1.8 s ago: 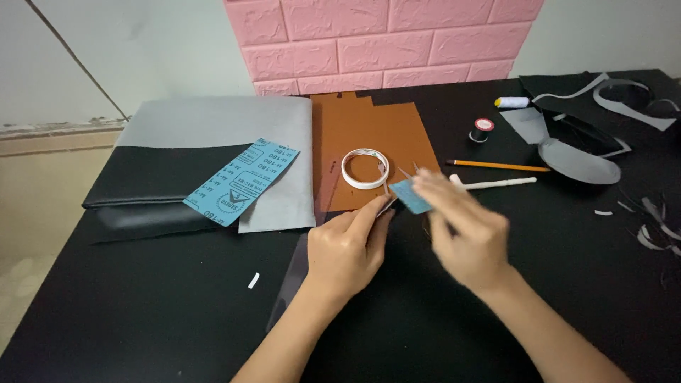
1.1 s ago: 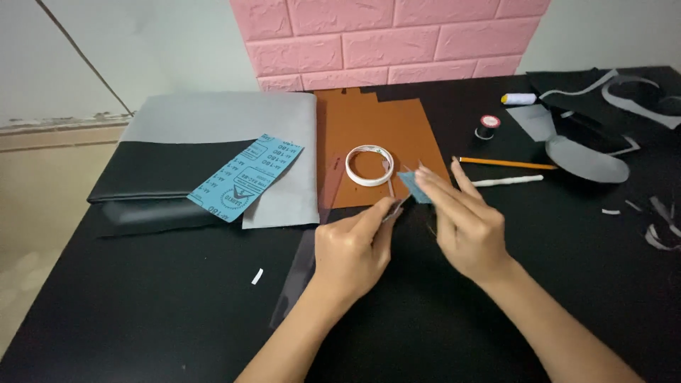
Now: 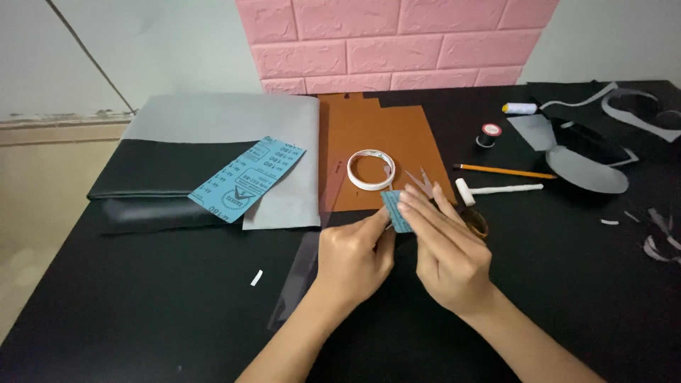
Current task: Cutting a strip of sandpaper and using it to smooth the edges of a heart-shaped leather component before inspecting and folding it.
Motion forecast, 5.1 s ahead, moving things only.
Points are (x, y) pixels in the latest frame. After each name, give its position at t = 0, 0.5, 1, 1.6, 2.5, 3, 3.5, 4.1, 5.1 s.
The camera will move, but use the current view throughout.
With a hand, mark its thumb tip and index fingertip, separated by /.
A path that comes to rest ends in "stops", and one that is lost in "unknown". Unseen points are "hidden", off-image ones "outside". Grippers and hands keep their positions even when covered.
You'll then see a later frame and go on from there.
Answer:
small folded blue sandpaper piece: (399, 211) (400, 213) (435, 176) (418, 203) (403, 219) (435, 181) (468, 167) (537, 159) (402, 211)
black heart-shaped leather piece: (392, 236) (386, 231) (405, 214) (392, 218) (384, 236) (403, 221) (446, 242) (477, 249) (395, 240)
left hand: (388, 222)/(399, 207) (379, 220)/(389, 209) (380, 220)/(389, 206) (380, 222)/(391, 204) (361, 216)/(389, 207) (374, 225)/(402, 210) (425, 253)/(439, 245) (505, 340)/(478, 310) (391, 217)/(405, 203)
right hand: (415, 217)/(393, 208) (421, 215)/(398, 205) (455, 188)/(439, 168) (448, 217)/(427, 193) (421, 218)/(398, 204) (453, 192)/(436, 168) (465, 176)/(447, 175) (527, 165)/(506, 162) (426, 215)/(398, 199)

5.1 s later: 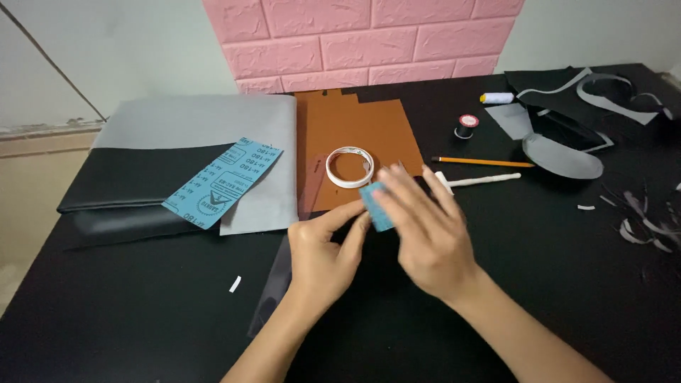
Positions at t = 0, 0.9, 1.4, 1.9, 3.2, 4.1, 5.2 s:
small folded blue sandpaper piece: (378, 206) (404, 169) (428, 162) (441, 155) (431, 166) (410, 170) (429, 157)
black heart-shaped leather piece: (372, 236) (377, 208) (372, 208) (373, 206) (376, 202) (381, 200) (389, 209)
left hand: (368, 213)/(380, 198) (353, 212)/(366, 204) (346, 207)/(357, 199) (350, 208)/(366, 205) (350, 208)/(366, 204) (346, 208)/(365, 206) (381, 242)/(401, 233)
right hand: (403, 209)/(373, 194) (425, 190)/(401, 167) (444, 175)/(428, 153) (456, 175)/(445, 141) (452, 174)/(430, 146) (433, 178)/(408, 160) (432, 170)/(420, 149)

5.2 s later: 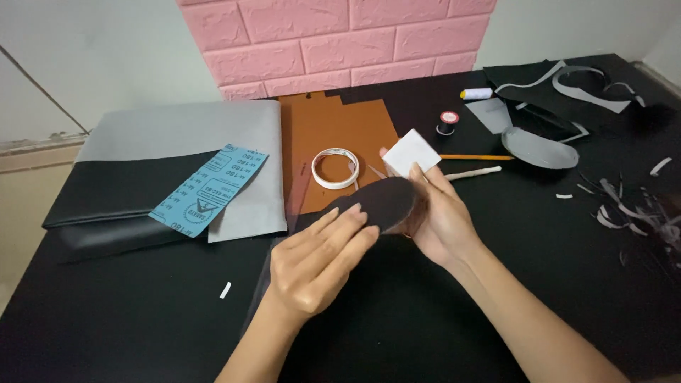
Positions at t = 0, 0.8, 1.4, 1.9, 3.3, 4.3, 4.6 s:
small folded blue sandpaper piece: (411, 155) (443, 157) (418, 174) (373, 189) (350, 221) (391, 177) (370, 197)
black heart-shaped leather piece: (372, 209) (377, 209) (370, 215) (366, 217) (334, 240) (359, 222) (358, 225)
left hand: (363, 241)/(382, 231) (384, 253)/(385, 248) (354, 219)/(359, 206) (354, 219)/(357, 206) (341, 225)/(355, 229) (345, 213)/(348, 201) (346, 214)/(353, 205)
right hand: (414, 168)/(402, 147) (446, 167)/(410, 175) (420, 192)/(407, 159) (395, 196)/(369, 182) (372, 226)/(346, 217) (414, 189)/(394, 165) (396, 205)/(373, 179)

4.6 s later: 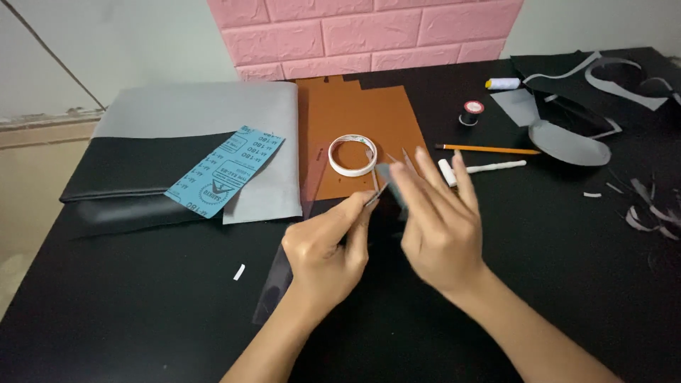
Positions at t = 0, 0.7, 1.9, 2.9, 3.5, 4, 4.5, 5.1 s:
small folded blue sandpaper piece: (390, 185) (376, 200) (413, 168) (422, 165) (410, 179) (423, 202) (396, 183) (375, 186)
black heart-shaped leather piece: (378, 213) (373, 232) (379, 209) (379, 214) (376, 204) (392, 222) (381, 218) (370, 220)
left hand: (365, 201)/(374, 192) (360, 201)/(374, 190) (362, 202)/(368, 190) (364, 202)/(367, 194) (350, 190)/(346, 178) (405, 227)/(391, 200) (370, 209)/(374, 202) (356, 201)/(358, 192)
right hand: (418, 195)/(395, 166) (401, 205)/(371, 189) (439, 182)/(414, 156) (443, 182)/(437, 146) (407, 189)/(394, 193) (440, 189)/(421, 180) (421, 191)/(407, 183) (401, 196)/(378, 190)

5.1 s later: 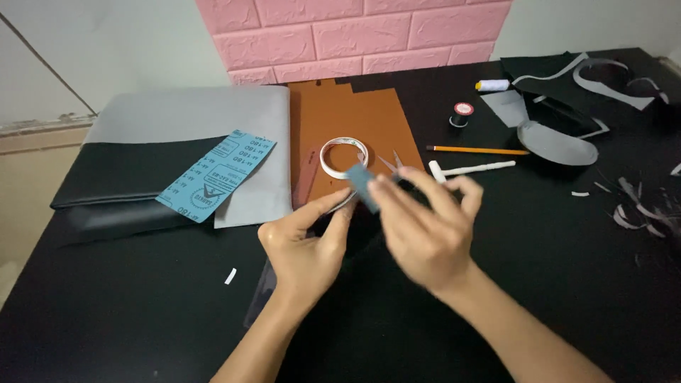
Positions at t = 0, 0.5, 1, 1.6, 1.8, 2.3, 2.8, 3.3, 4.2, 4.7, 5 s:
small folded blue sandpaper piece: (364, 187) (344, 213) (360, 201) (356, 203) (359, 195) (357, 203) (381, 177) (351, 204) (371, 193) (371, 186) (381, 184)
black heart-shaped leather piece: (360, 221) (381, 205) (362, 231) (367, 216) (364, 220) (367, 222) (366, 208) (363, 226) (362, 215) (367, 217) (373, 219)
left hand: (346, 203)/(347, 194) (349, 211)/(342, 239) (346, 204)/(347, 193) (340, 201)/(345, 188) (344, 205)/(350, 192) (337, 206)/(345, 186) (346, 204)/(353, 197) (345, 210)/(359, 197) (351, 202)/(355, 193) (358, 207)/(365, 199) (365, 210)/(377, 201)
right hand: (390, 197)/(367, 191) (367, 217)/(350, 220) (388, 210)/(364, 208) (387, 204)/(369, 210) (385, 200)/(370, 202) (385, 203)/(366, 195) (413, 185)/(388, 175) (380, 208)/(361, 202) (387, 204)/(377, 201) (386, 202)/(378, 201) (393, 204)/(390, 201)

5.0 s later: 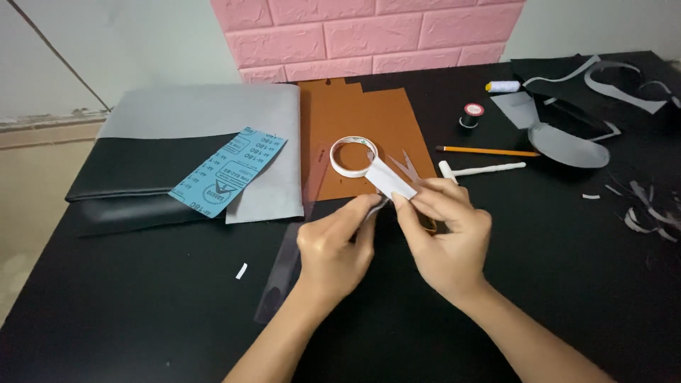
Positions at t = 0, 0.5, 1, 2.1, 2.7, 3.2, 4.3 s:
small folded blue sandpaper piece: (389, 181) (385, 189) (376, 192) (376, 194) (397, 176) (351, 232) (474, 145)
black heart-shaped leather piece: (381, 215) (382, 215) (375, 218) (380, 220) (380, 214) (395, 206) (398, 232)
left hand: (373, 206)/(385, 197) (369, 207)/(381, 196) (370, 201)/(378, 192) (358, 205)/(367, 192) (365, 204)/(366, 194) (355, 223)/(366, 208) (392, 240)/(373, 168)
right hand: (401, 200)/(398, 197) (399, 200)/(395, 195) (401, 206)/(385, 196) (401, 206)/(385, 203) (426, 180)/(408, 179) (373, 254)/(364, 247) (492, 165)/(488, 164)

